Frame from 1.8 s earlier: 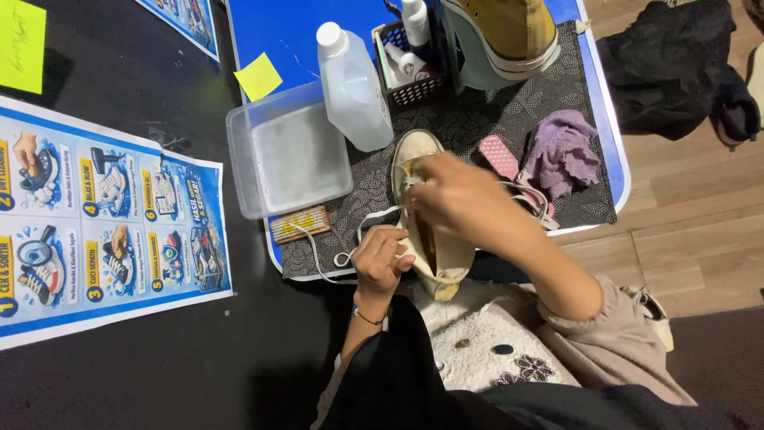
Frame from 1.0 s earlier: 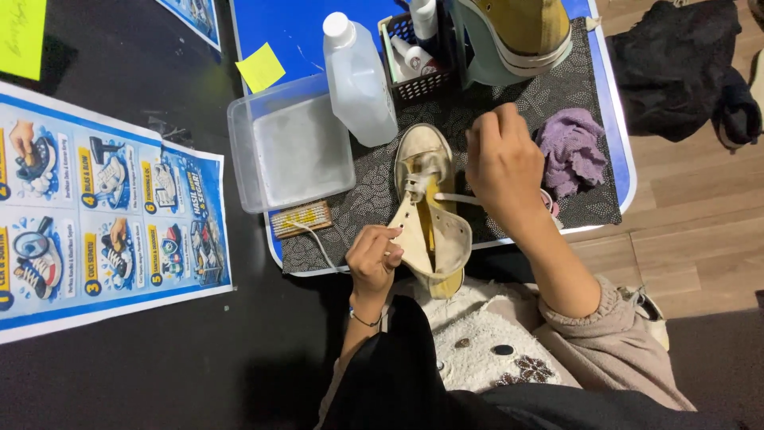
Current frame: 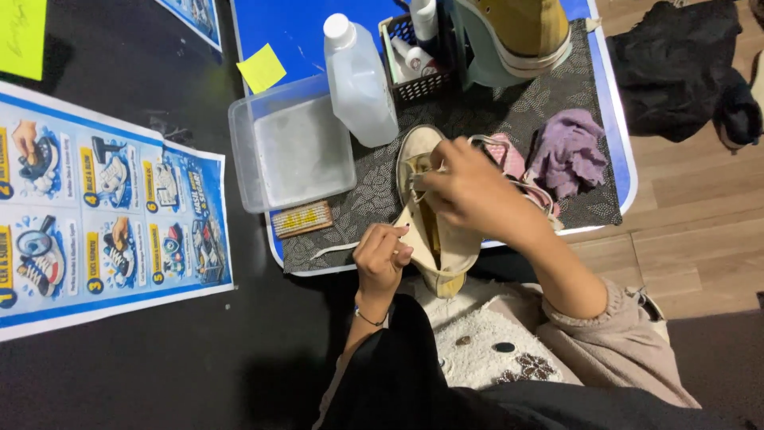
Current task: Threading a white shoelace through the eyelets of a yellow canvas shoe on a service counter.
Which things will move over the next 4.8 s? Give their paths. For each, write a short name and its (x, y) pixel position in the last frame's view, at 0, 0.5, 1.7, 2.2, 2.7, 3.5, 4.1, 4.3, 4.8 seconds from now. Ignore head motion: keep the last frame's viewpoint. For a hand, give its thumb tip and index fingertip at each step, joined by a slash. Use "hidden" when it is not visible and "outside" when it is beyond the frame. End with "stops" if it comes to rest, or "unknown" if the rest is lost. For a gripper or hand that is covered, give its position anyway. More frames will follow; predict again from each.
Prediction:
white shoelace: (420, 182) (468, 152) (474, 195) (480, 194) (443, 192) (469, 197) (461, 196) (462, 195) (432, 206)
left hand: (415, 250)/(400, 254) (414, 251)/(400, 255) (438, 195)/(443, 178) (432, 206)/(432, 182) (389, 183)/(392, 177) (448, 207)/(435, 197) (433, 220)/(417, 207) (439, 213)/(424, 219) (322, 227)/(335, 222)
right hand: (440, 197)/(428, 183) (429, 209)/(431, 202) (449, 231)/(457, 215) (449, 215)/(462, 224) (458, 225)/(471, 216) (443, 226)/(461, 223) (457, 213)/(473, 226) (457, 213)/(471, 225) (459, 220)/(456, 210)

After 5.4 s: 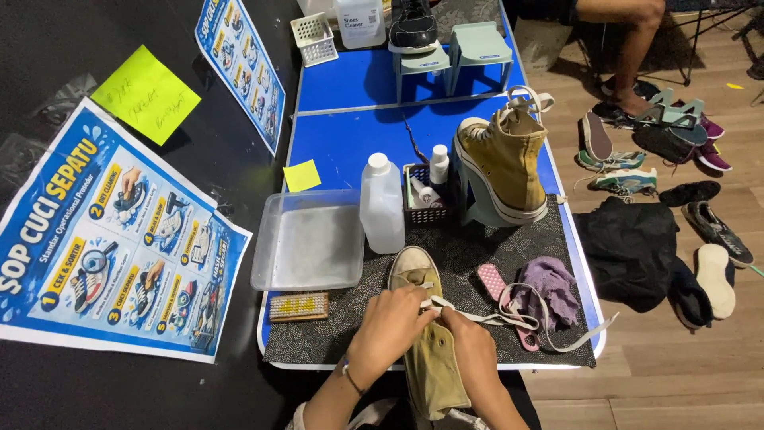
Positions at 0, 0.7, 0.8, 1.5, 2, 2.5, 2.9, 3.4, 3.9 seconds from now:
yellow canvas high-top shoe: (430, 339) (430, 335) (430, 335) (429, 337) (427, 332) (426, 332) (425, 330) (420, 320) (420, 312)
white shoelace: (446, 306) (443, 303) (439, 302) (438, 302) (415, 291) stops
left hand: (436, 314)/(424, 300) (428, 301)/(422, 309) (410, 290)/(408, 299) (421, 316)/(405, 313) (359, 294)/(353, 311) (364, 307)/(350, 299) (427, 338)/(419, 329) (395, 312)/(384, 336) (398, 302)/(381, 332)
right hand: (444, 334)/(441, 317) (437, 338)/(444, 323) (445, 332)/(441, 326) (450, 328)/(442, 326) (451, 335)/(441, 321) (448, 319)/(443, 335) (439, 322)/(455, 338) (460, 315)/(463, 331) (454, 310)/(463, 327)

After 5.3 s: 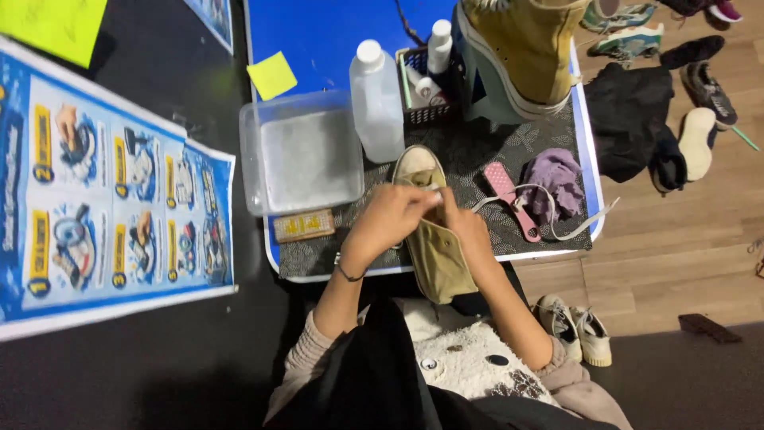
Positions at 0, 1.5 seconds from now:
left hand: (432, 198)/(439, 196) (426, 210)/(409, 199)
right hand: (436, 230)/(436, 198) (417, 221)/(433, 201)

